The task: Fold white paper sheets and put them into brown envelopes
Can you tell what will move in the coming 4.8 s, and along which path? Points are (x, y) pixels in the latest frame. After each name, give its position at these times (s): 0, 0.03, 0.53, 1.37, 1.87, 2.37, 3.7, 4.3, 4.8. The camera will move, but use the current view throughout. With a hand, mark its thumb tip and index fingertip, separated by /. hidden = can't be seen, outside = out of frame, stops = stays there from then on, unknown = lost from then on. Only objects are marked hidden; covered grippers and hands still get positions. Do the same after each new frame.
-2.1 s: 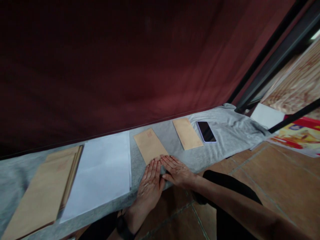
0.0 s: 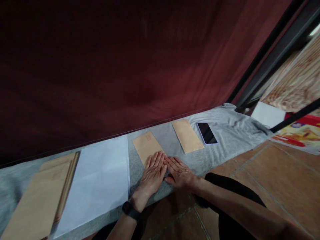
brown envelope: (150, 152) (150, 152) (150, 152) (150, 152) (151, 152) (151, 151) (160, 153) stops
left hand: (164, 167)/(165, 155) (163, 167)/(165, 155) (156, 152)/(154, 143) (163, 167)/(160, 155) (154, 169)/(148, 155) (159, 164)/(142, 149) (158, 171)/(154, 176) (159, 150)/(159, 141) (163, 143)/(163, 136)
right hand: (165, 180)/(164, 163) (165, 180)/(164, 163) (165, 180)/(162, 164) (165, 178)/(163, 163) (166, 171)/(165, 156) (165, 167)/(164, 153) (164, 180)/(159, 165) (163, 185)/(159, 166) (165, 187)/(158, 169)

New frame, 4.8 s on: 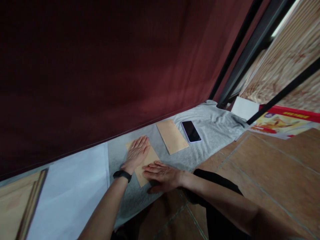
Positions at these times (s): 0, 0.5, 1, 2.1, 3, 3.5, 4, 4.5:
left hand: (148, 147)/(148, 139) (154, 161)/(155, 149) (158, 172)/(159, 158) (162, 199)/(162, 178) (159, 197)/(157, 175) (159, 199)/(157, 176) (155, 198)/(153, 176) (149, 188)/(146, 172)
right hand: (150, 194)/(143, 176) (154, 181)/(149, 182) (156, 170)/(153, 177) (152, 166)/(148, 155) (152, 164)/(148, 154) (147, 164)/(143, 155) (143, 162)/(141, 152) (144, 157)/(146, 146)

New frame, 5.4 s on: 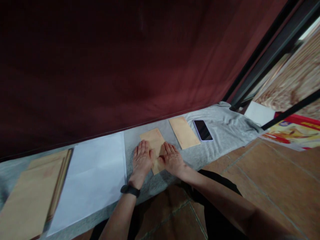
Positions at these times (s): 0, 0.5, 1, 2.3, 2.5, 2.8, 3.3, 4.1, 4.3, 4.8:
brown envelope: (155, 149) (155, 149) (158, 148) (184, 132) (184, 132) (185, 131) (184, 130) (184, 131) stops
left hand: (151, 151)/(146, 142) (161, 164)/(156, 151) (161, 168)/(155, 153) (160, 165)/(155, 152) stops
right hand: (160, 158)/(163, 146) (168, 155)/(167, 150) (171, 157)/(171, 155) (199, 139)/(197, 138) (199, 139)/(198, 138) (191, 138)/(193, 135) (178, 141)/(181, 131) stops

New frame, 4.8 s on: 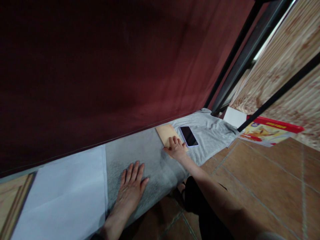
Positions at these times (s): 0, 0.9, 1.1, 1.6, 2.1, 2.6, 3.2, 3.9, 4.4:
white paper sheet: (67, 198) (67, 198) (67, 198) (57, 213) (92, 200) (141, 175) (142, 174) (140, 171) (140, 171)
left hand: (146, 179)/(143, 166) (105, 185)/(93, 187) (105, 186)/(94, 189) (96, 187)/(95, 192) (128, 174)/(127, 181) (144, 169)/(143, 164) (138, 175)/(135, 165) (137, 174)/(131, 162) (130, 170)/(125, 159)
right hand: (165, 149)/(169, 139) (148, 168)/(143, 159) (146, 169)/(141, 162) (146, 169)/(140, 163) (139, 161)/(136, 160) (155, 156)/(150, 154) (156, 153)/(154, 143) (142, 168)/(141, 157) (146, 156)/(147, 146)

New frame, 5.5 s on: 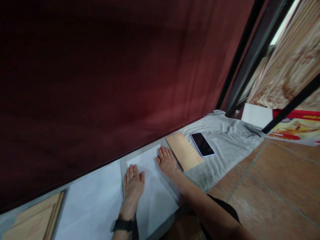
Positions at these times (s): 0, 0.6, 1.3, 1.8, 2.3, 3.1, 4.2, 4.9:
white paper sheet: (151, 187) (156, 186) (154, 179) stops
left hand: (141, 173)/(135, 166) (135, 185)/(131, 178) (132, 180)/(125, 170) (145, 179)/(138, 170) (161, 191)/(152, 177) (163, 198)/(159, 180) (154, 185)/(147, 171) (145, 179)/(137, 171)
right hand: (156, 158)/(159, 149) (165, 167)/(164, 156) (153, 181)/(152, 168) (154, 187)/(151, 174) (160, 182)/(158, 169) (165, 187)/(162, 171) (162, 175)/(160, 165) (159, 171)/(161, 160)

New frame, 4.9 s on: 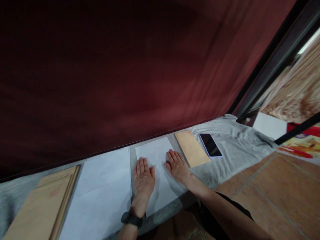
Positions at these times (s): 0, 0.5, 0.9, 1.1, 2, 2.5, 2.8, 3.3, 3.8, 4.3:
left hand: (152, 168)/(145, 160) (157, 168)/(154, 158) (157, 168)/(153, 158) (156, 168)/(152, 158) (163, 189)/(158, 173) (171, 202)/(171, 184) (169, 206)/(171, 188) (155, 201)/(162, 189) (150, 213)/(155, 200) (135, 212)/(151, 195)
right hand: (165, 163)/(167, 153) (156, 158)/(155, 151) (158, 148)/(160, 141) (162, 148)/(165, 141) (172, 179)/(170, 166) (176, 182)/(173, 167) (176, 194)/(169, 179) (184, 202)/(172, 181) (187, 190)/(178, 188) (186, 196)/(177, 189)

